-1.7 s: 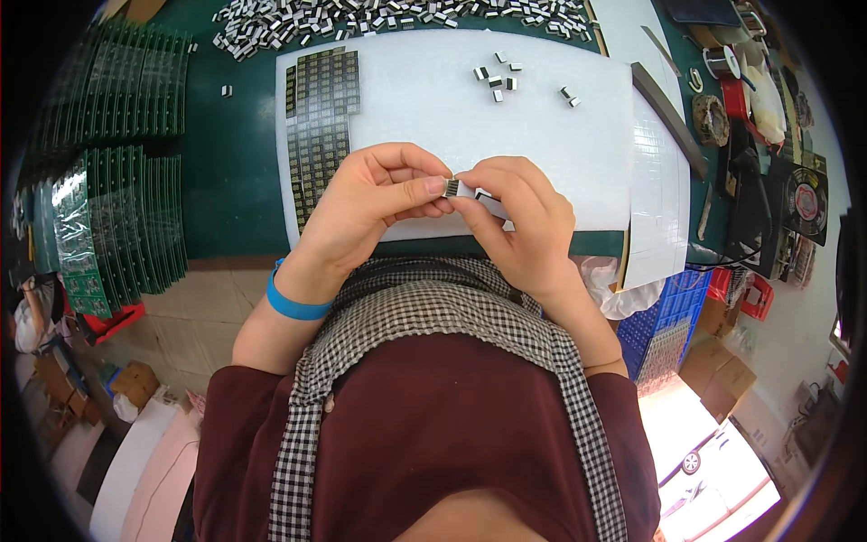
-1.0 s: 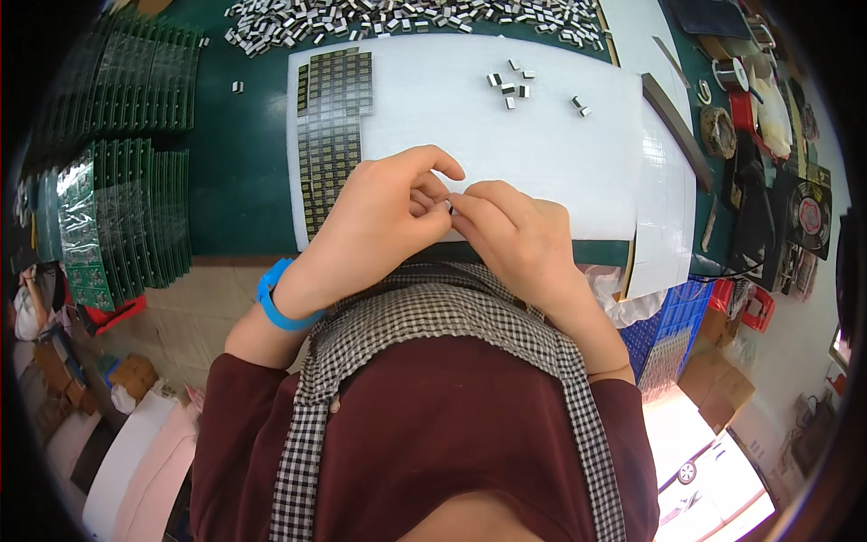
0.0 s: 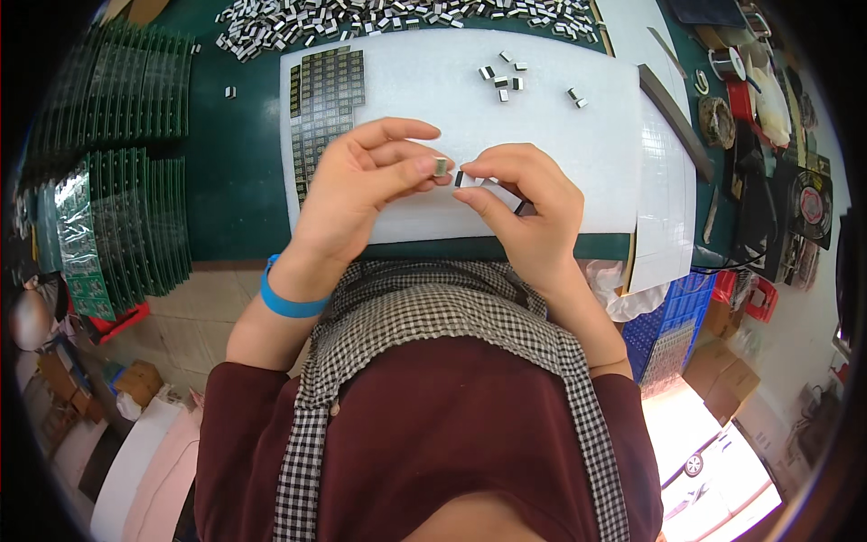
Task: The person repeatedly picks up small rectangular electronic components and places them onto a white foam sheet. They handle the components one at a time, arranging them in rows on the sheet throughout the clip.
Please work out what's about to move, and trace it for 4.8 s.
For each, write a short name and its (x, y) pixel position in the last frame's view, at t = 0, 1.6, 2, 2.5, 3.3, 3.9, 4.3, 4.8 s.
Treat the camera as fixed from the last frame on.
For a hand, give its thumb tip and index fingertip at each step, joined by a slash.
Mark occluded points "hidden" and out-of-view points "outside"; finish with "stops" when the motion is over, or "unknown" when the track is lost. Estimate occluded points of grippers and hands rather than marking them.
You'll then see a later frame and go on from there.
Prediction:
black foam strip with white backing: (488, 187) (496, 189) (498, 191) (499, 192) (494, 191) (502, 201) (494, 219) (480, 197)
small circuit board: hidden (439, 157) (464, 179) (467, 184) (419, 117) hidden hidden hidden
left hand: (427, 161)/(434, 134) (420, 148)/(433, 135) (449, 167)/(465, 162) (453, 175)/(466, 169) (415, 137)/(412, 111) (464, 195)/(481, 177) (461, 211)/(475, 190) (452, 190)/(454, 168)
right hand: (462, 193)/(472, 170) (464, 193)/(475, 168) (462, 191)/(472, 167) (464, 194)/(473, 172) (486, 199)/(478, 146) (510, 180)/(463, 134) (508, 159)/(446, 169) (483, 167)/(460, 186)

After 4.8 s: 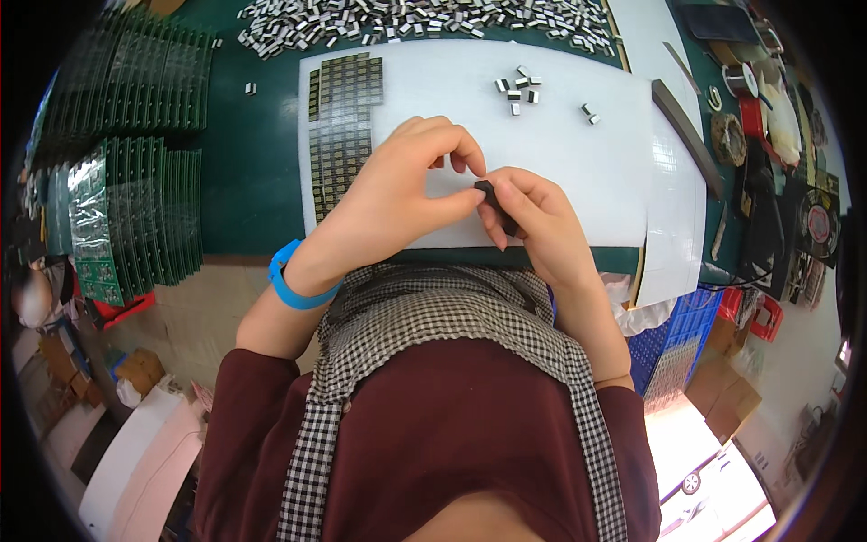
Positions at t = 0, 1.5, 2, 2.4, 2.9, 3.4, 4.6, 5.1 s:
black foam strip with white backing: (494, 206) (503, 193) (507, 198) (510, 203) (509, 189) (502, 194) (512, 184) (506, 190)
small circuit board: hidden hidden hidden hidden (411, 115) (471, 187) hidden hidden
small circuit board: hidden hidden hidden hidden hidden hidden (468, 165) (483, 182)
left hand: (468, 198)/(470, 176) (457, 168)/(467, 162) (472, 182)/(478, 170) (367, 108)/(381, 79) (404, 125)/(408, 113) (462, 180)/(471, 171) (449, 149)/(453, 114) (472, 178)/(476, 146)
right hand: (499, 176)/(475, 195) (480, 196)/(495, 176) (483, 194)/(494, 178) (509, 180)/(491, 175) (485, 196)/(500, 176) (474, 201)/(491, 179) (492, 191)/(500, 167) (487, 196)/(495, 175)

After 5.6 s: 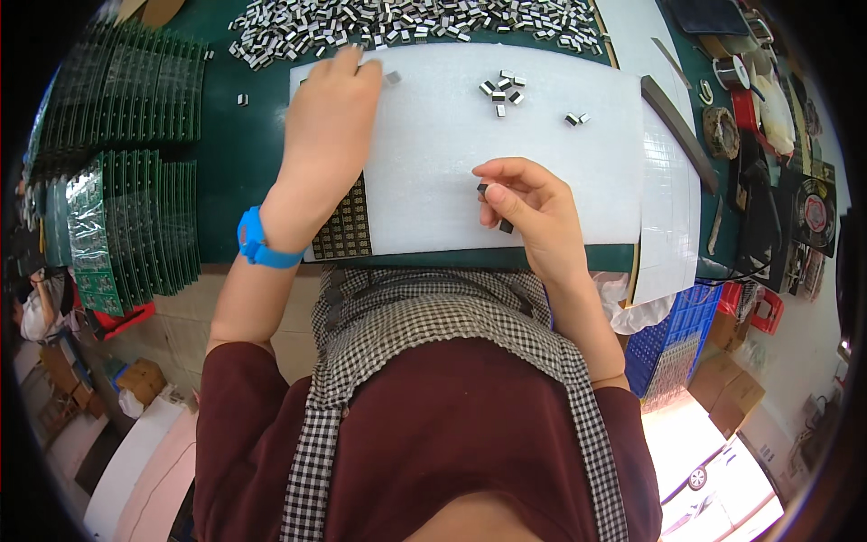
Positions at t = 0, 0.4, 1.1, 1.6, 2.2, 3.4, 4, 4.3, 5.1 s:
small circuit board: hidden hidden (476, 202) (445, 139) (451, 45) stops
small circuit board: hidden hidden hidden hidden (363, 65) (393, 66) (373, 71) stops
small circuit board: hidden hidden hidden hidden hidden hidden hidden (467, 177) (482, 209)
left hand: (369, 93)/(378, 66) (352, 86)/(356, 78) (466, 197)/(474, 186) (422, 147)/(437, 131) (354, 71)/(357, 61) (363, 69)/(379, 44) (349, 63)/(351, 47) (452, 172)/(466, 159) (476, 204)/(481, 193)
right hand: (486, 189)/(476, 183) (486, 190)/(473, 181) (481, 212)/(495, 174) (489, 205)/(483, 185) (504, 185)/(493, 178) (497, 199)/(487, 193) (492, 200)/(487, 186) (488, 206)/(503, 169) (480, 221)/(503, 193)

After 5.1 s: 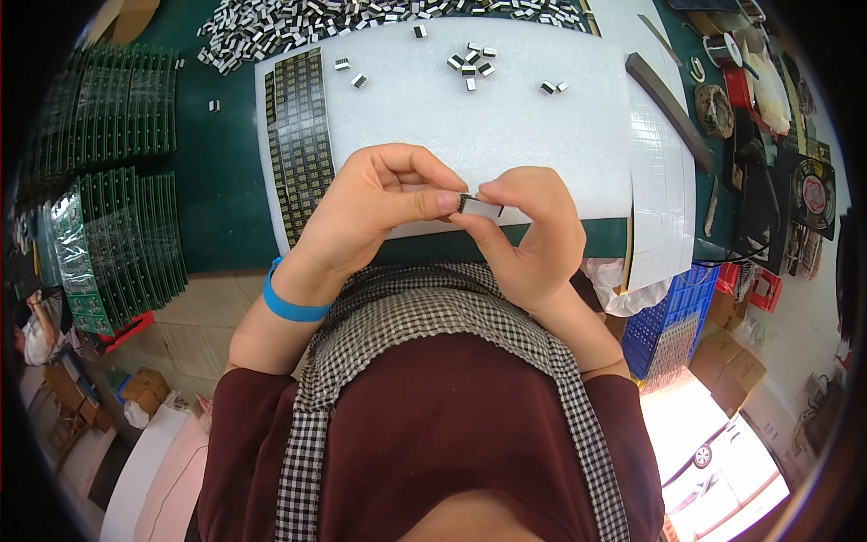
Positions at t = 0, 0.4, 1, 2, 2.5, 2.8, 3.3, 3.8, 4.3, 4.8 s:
black foam strip with white backing: (482, 207) (478, 209) (473, 218) (483, 211) (481, 204) (504, 216) (487, 221) (468, 224) stops
small circuit board: hidden hidden hidden hidden hidden (442, 173) (469, 215) (461, 216) (453, 216) hidden
left hand: (452, 197)/(457, 185) (446, 209)/(454, 194) (306, 61)/(314, 36) (312, 46)/(320, 38) (310, 48)/(314, 38) (419, 166)/(436, 151) (459, 209)/(467, 199) (452, 217)/(465, 186) (443, 223)/(461, 185) (335, 254)/(343, 232)
right hand: (458, 214)/(479, 185) (458, 218)/(464, 185) (474, 195)/(464, 196) (487, 188)/(480, 204) (480, 201)/(471, 191) (469, 223)/(503, 186) (455, 231)/(483, 193) (457, 228)/(447, 194) (470, 224)/(476, 206) (481, 221)/(468, 212)

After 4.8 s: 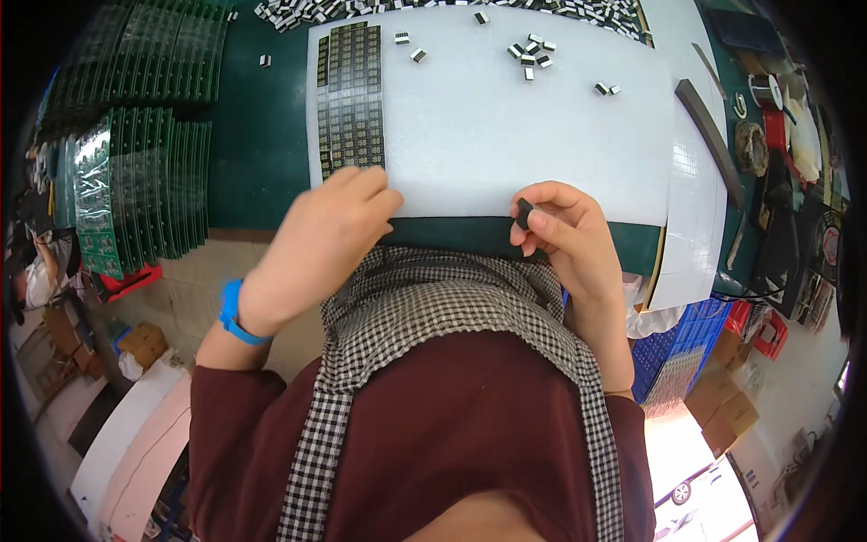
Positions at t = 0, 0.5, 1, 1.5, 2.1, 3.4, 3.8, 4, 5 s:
black foam strip with white backing: (524, 214) (529, 188) (480, 217) (469, 226) (492, 218) (503, 183) (481, 212) (473, 225) (465, 235)
small circuit board: hidden hidden (431, 207) (459, 222) (480, 209) (517, 122) stops
small circuit board: hidden hidden hidden hidden hidden hidden (441, 220) (459, 226) (459, 235)
left hand: (376, 225)/(388, 203) (374, 230)/(397, 211) (416, 208)/(427, 193) (446, 223)/(456, 211) (403, 177)/(415, 133) (376, 222)/(386, 208) (423, 215)/(430, 200) (446, 222)/(453, 210) (448, 239)/(467, 216)
right hand: (532, 213)/(519, 202) (535, 189)/(525, 177) (480, 228)/(487, 209) (474, 235)/(475, 218) (492, 225)/(491, 204) (503, 195)/(503, 177) (478, 221)/(489, 198) (469, 233)/(481, 214) (467, 242)/(470, 228)

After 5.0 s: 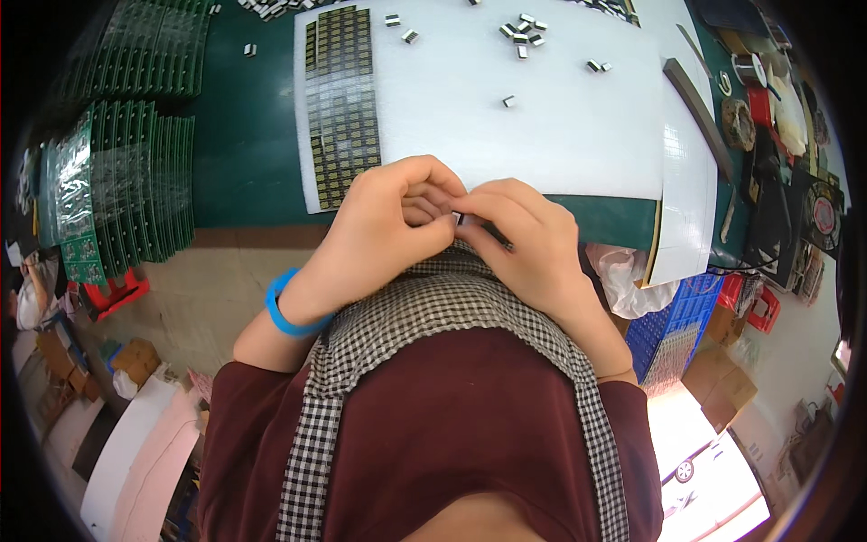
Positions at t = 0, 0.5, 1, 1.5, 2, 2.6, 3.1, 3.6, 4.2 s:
black foam strip with white backing: (461, 218) (483, 184) (483, 172) (462, 195) (465, 197) (492, 167) (488, 170) (465, 199) hidden
small circuit board: (455, 217) (368, 30) (383, 36) (383, 36) (383, 36) (383, 36) (383, 36) (383, 36) hidden
small circuit board: hidden hidden hidden (446, 193) (453, 195) (433, 100) (492, 107) stops
small circuit board: hidden hidden hidden hidden hidden hidden hidden (453, 196) (472, 88)
left hand: (443, 223)/(461, 198) (362, 199)/(372, 163) (369, 202)/(383, 184) (431, 182)/(441, 176) (441, 184)/(450, 179) (395, 161)/(402, 110) (373, 192)/(381, 172) (446, 188)/(456, 155) (454, 116)/(473, 80)
right hand: (463, 225)/(466, 210) (486, 196)/(483, 178) (487, 178)/(486, 155) (465, 204)/(469, 166) (469, 202)/(473, 164) (492, 179)/(496, 147) (488, 179)/(497, 139) (462, 205)/(481, 160) (541, 220)/(550, 189)

